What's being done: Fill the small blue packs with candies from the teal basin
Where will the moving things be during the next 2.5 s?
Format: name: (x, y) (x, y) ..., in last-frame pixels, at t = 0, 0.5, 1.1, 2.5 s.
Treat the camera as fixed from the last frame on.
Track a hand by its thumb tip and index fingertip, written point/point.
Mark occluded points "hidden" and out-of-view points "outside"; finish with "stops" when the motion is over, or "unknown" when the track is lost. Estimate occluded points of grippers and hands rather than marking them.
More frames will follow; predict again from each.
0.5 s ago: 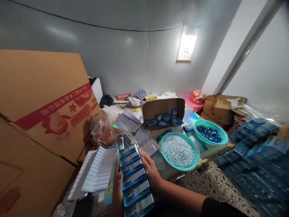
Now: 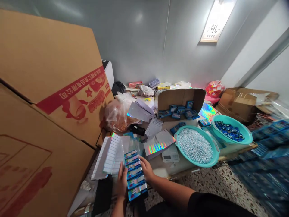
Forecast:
display tray of blue candy packs: (135, 175) (133, 179) (133, 179) (134, 182)
clear plastic sleeve: (134, 166) (131, 171) (132, 171) (134, 178)
left hand: (125, 167)/(123, 161) (126, 175)/(120, 163) (126, 175)/(124, 173) (134, 202)/(132, 190)
right hand: (139, 161)/(136, 157) (136, 172)/(135, 159) (139, 165)/(136, 158) (140, 203)/(137, 183)

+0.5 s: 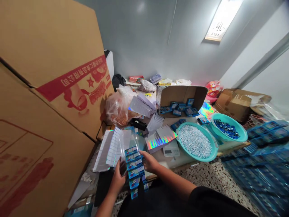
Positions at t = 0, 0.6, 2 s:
clear plastic sleeve: (134, 163) (134, 163) (136, 169)
left hand: (129, 166)/(121, 155) (128, 167)/(126, 165) (137, 192)/(133, 181)
right hand: (139, 164)/(137, 152) (141, 158)/(138, 150) (143, 192)/(140, 173)

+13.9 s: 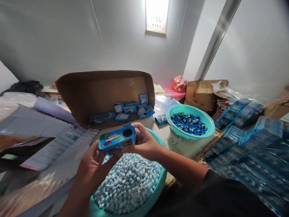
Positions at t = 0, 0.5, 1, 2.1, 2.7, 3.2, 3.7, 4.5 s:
small blue candy pack: (117, 140) (106, 147) (112, 148) (119, 155) (119, 153) (118, 152) (118, 153) (120, 154)
handful of white and blue candies: hidden hidden (131, 150) (124, 124) (127, 126) (125, 129) (126, 131) (128, 130)
left hand: (122, 148)/(115, 141) (112, 151)/(109, 142) (109, 152)/(112, 142) (116, 159)/(118, 143) (119, 155)/(120, 143) (119, 156)/(120, 143) (120, 154)/(120, 143) (120, 158)/(120, 144)
right hand: (124, 150)/(128, 129) (127, 173)/(123, 145) (131, 159)/(125, 149) (116, 119)/(123, 117) (119, 120)/(125, 120) (121, 120)/(127, 120) (127, 119)/(129, 125) (128, 118)/(129, 125)

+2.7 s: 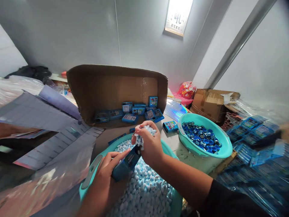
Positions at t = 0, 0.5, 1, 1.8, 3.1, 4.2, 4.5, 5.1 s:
small blue candy pack: (126, 164) (126, 162) (125, 164) (127, 165) (125, 163) (119, 166) (118, 167) (120, 166)
holographic card sheet: (47, 180) (47, 180) (47, 180) (47, 180) (47, 180) (47, 180) (22, 200) outside
handful of white and blue candies: (144, 136) (141, 139) (142, 142) (144, 141) (137, 144) hidden hidden hidden
right hand: (136, 128)/(142, 128) (137, 127)/(142, 128) (145, 127)/(145, 135) (146, 126)/(145, 134) (140, 137)/(142, 149) (131, 139)/(120, 148) (127, 141)/(119, 152) (127, 139)/(120, 152)

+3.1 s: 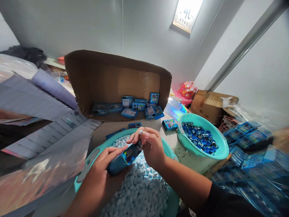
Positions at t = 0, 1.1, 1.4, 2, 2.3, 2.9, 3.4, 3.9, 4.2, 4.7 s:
small blue candy pack: (125, 159) (121, 163) (119, 163) (121, 162) (125, 159) (119, 154) (115, 155) (113, 154) stops
holographic card sheet: (41, 175) (41, 175) (8, 193) outside (22, 130) stops
right hand: (144, 134)/(145, 146) (134, 135)/(121, 143) (129, 137)/(120, 148) (130, 135)/(121, 148) (141, 127)/(127, 140) (141, 131)/(124, 135) (132, 142)/(118, 135) (126, 141)/(124, 145) (129, 133)/(126, 141) (130, 159)/(127, 153)

